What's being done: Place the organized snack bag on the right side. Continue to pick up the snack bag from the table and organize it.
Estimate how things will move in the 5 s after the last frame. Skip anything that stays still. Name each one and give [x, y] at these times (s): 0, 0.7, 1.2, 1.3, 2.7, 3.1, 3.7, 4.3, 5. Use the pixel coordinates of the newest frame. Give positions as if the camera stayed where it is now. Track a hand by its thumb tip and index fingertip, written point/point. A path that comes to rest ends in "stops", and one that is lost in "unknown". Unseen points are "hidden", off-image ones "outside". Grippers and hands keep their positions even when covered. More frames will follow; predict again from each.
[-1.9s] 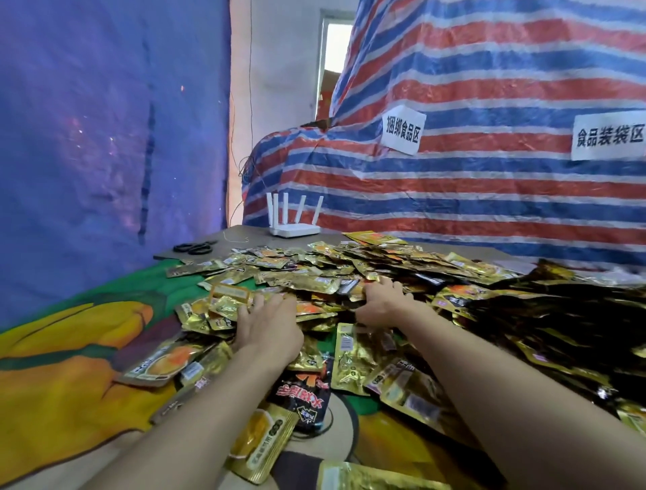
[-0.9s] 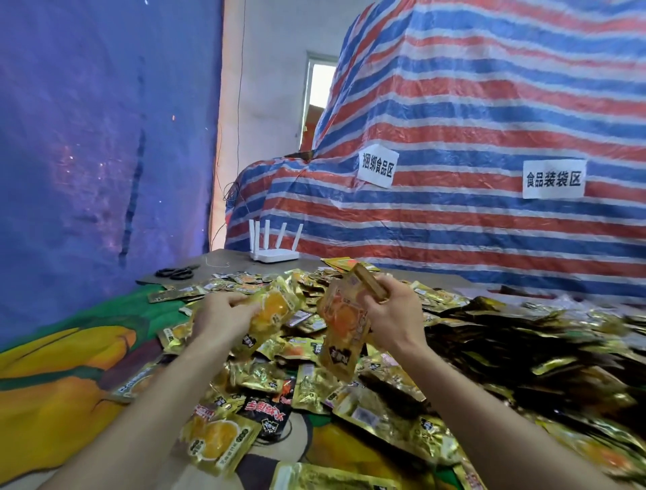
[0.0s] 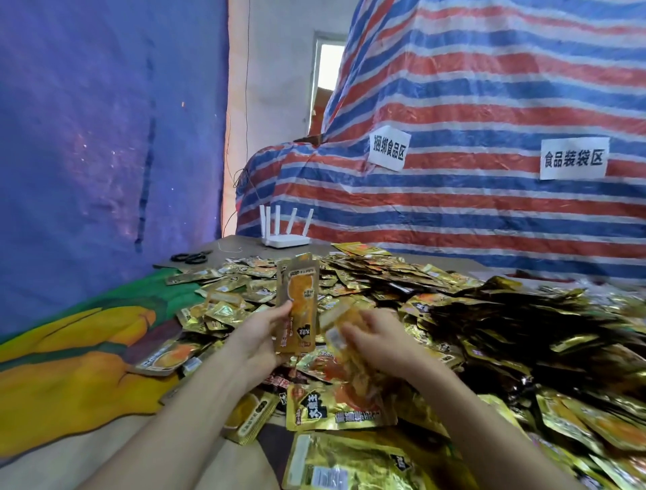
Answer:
stack of gold snack packets: [348, 335] [375, 324] [346, 334] [345, 338] [404, 341] [374, 352] [380, 344] [335, 331] [347, 335]
left hand: [294, 309]/[303, 310] [291, 296]/[256, 287] [325, 308]/[341, 306] [332, 315]/[351, 307] [438, 357]/[430, 345] [401, 359]/[393, 341] [409, 353]/[409, 340] [361, 334]/[363, 335] [370, 339]/[383, 336]
right hand: [345, 320]/[343, 328] [377, 293]/[368, 294] [356, 303]/[349, 300] [356, 307]/[358, 297] [557, 373]/[554, 370] outside [560, 365]/[558, 358] [368, 320]/[362, 310] [397, 312]/[384, 284]

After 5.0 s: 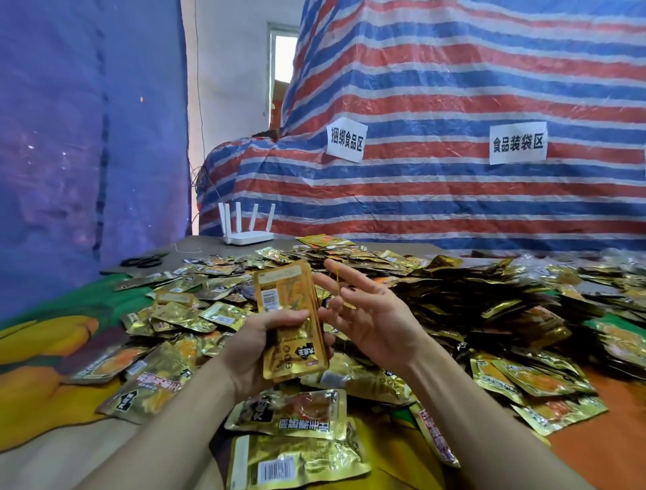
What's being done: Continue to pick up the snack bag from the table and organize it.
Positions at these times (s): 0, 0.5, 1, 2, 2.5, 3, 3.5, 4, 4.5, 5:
stack of gold snack packets: [290, 320] [303, 339] [331, 324] [317, 316] [334, 313] [405, 280] hidden hidden hidden hidden
thin yellow rubber band: [338, 288] [311, 303] [312, 325] [327, 298] [341, 296] hidden hidden hidden hidden hidden
left hand: [312, 322]/[326, 319] [319, 351]/[318, 323] [327, 362]/[333, 322] [323, 343]/[298, 311] [333, 318]/[318, 302] [327, 325]/[326, 327] [250, 320]/[263, 299] [257, 359]/[238, 306] [248, 347]/[250, 323] [224, 329]/[243, 316]
right hand: [336, 294]/[323, 268] [306, 329]/[306, 275] [309, 351]/[297, 290] [322, 310]/[318, 293] [335, 300]/[343, 284] [409, 266]/[389, 257] [341, 292]/[334, 274] [252, 370]/[271, 318] [278, 360]/[283, 341] [291, 349]/[290, 342]

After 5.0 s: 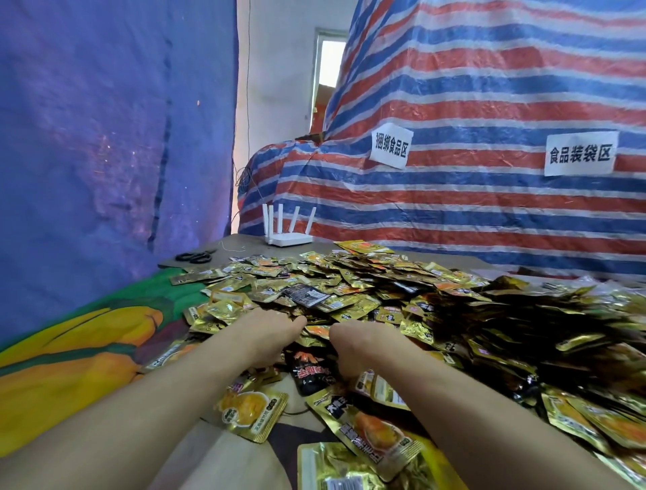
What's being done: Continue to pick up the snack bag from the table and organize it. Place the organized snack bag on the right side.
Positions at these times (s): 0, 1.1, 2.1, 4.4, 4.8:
stack of gold snack packets: hidden [365, 326] [379, 338] [390, 355] [374, 350]
left hand: [278, 333]/[295, 321] [285, 337]/[295, 339] [340, 379]/[357, 330] [405, 391]/[401, 351] [411, 375]/[393, 349]
right hand: [343, 360]/[343, 354] [367, 321]/[373, 316] [377, 346]/[372, 330] outside [582, 378]/[581, 379]

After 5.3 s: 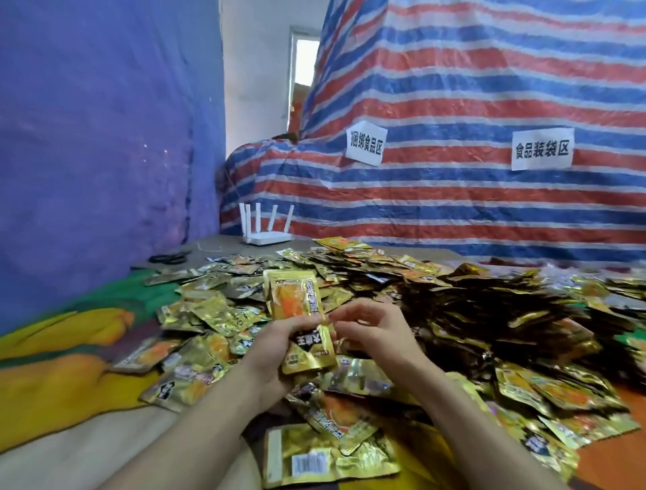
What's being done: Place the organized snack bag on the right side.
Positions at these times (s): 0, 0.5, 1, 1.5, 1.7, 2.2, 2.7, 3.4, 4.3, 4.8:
stack of gold snack packets: [299, 319] [311, 329] [310, 330] [297, 324] [299, 324] [310, 327] [352, 335] [348, 331] [434, 218] [432, 281]
thin yellow rubber band: [329, 321] [345, 332] [347, 328] [377, 315] [392, 309] [353, 305] [332, 330] [357, 325] hidden hidden
left hand: [324, 319]/[339, 322] [338, 342]/[347, 346] [340, 343]/[347, 339] [331, 332]/[343, 324] [329, 330]/[344, 315] [334, 341]/[327, 329] [342, 366]/[354, 361] [349, 366]/[347, 342] [320, 324]/[321, 315] [266, 321]/[280, 308]
right hand: [334, 326]/[331, 322] [354, 330]/[343, 324] [351, 330]/[352, 319] [364, 331]/[367, 331] [396, 311]/[389, 306] [342, 331]/[353, 280] [326, 352]/[325, 284] [343, 353]/[358, 334] [448, 214]/[444, 198] [425, 269]/[429, 277]

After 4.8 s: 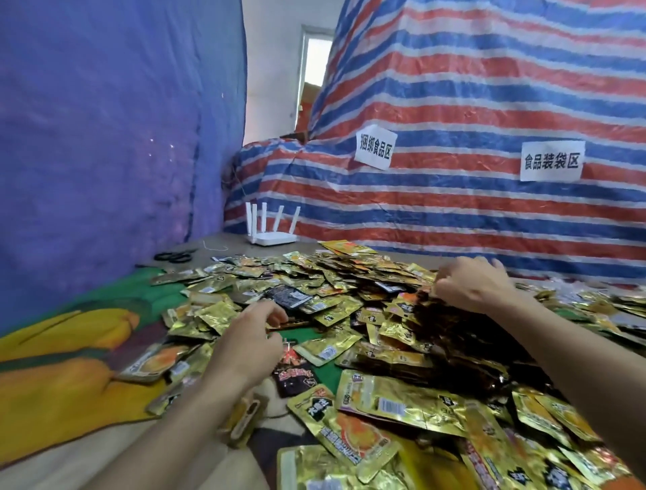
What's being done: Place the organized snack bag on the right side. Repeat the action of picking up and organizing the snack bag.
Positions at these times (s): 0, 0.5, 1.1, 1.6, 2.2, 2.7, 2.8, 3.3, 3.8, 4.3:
stack of gold snack packets: hidden hidden hidden hidden [261, 313] [267, 300] [282, 309] [298, 341] [292, 329] [313, 341]
left hand: [277, 332]/[292, 319] [210, 363]/[233, 329] [270, 355]/[267, 336] [256, 339]/[273, 326] [248, 301]/[257, 290] [243, 256]/[257, 241] [255, 264]/[265, 250] [283, 312]/[299, 307] [258, 296]/[264, 295] [300, 313]/[335, 321]
right hand: [440, 284]/[444, 292] [310, 347]/[308, 320] [302, 336]/[319, 314] [308, 357]/[315, 330] [312, 326]/[314, 330] [352, 308]/[339, 295] [361, 321]/[343, 307] [364, 316]/[354, 327] [298, 347]/[287, 348] [314, 366]/[306, 327]

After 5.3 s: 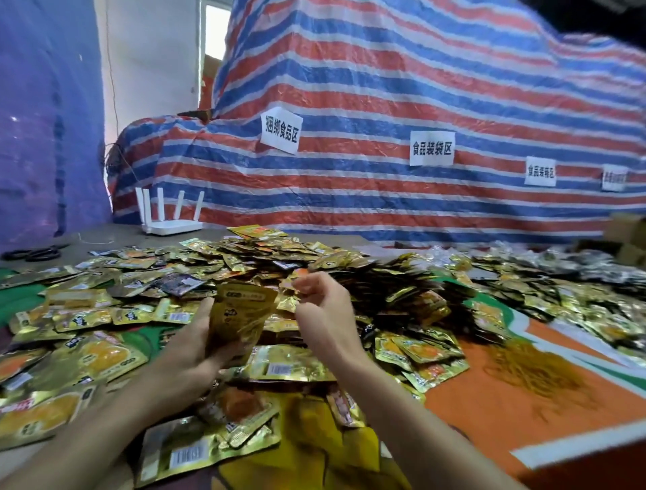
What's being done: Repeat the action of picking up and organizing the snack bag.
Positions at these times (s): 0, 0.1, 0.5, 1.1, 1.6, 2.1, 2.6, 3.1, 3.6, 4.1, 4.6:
stack of gold snack packets: [240, 320] [252, 318] [301, 306] [242, 316] [235, 318] [245, 328] [225, 322] [239, 327] [228, 324] [257, 328] [267, 338]
thin yellow rubber band: hidden hidden hidden hidden hidden [332, 317] [321, 306] [309, 293] [269, 295] [257, 306] [247, 340]
right hand: [289, 314]/[282, 284] [353, 317]/[343, 300] [497, 365]/[504, 362] [486, 350]/[488, 352] [498, 344]/[495, 345] [345, 318]/[336, 311] [252, 320]/[249, 314] [304, 299]/[308, 288] [263, 323]/[264, 279] [253, 336]/[247, 275] [246, 363]/[233, 316]

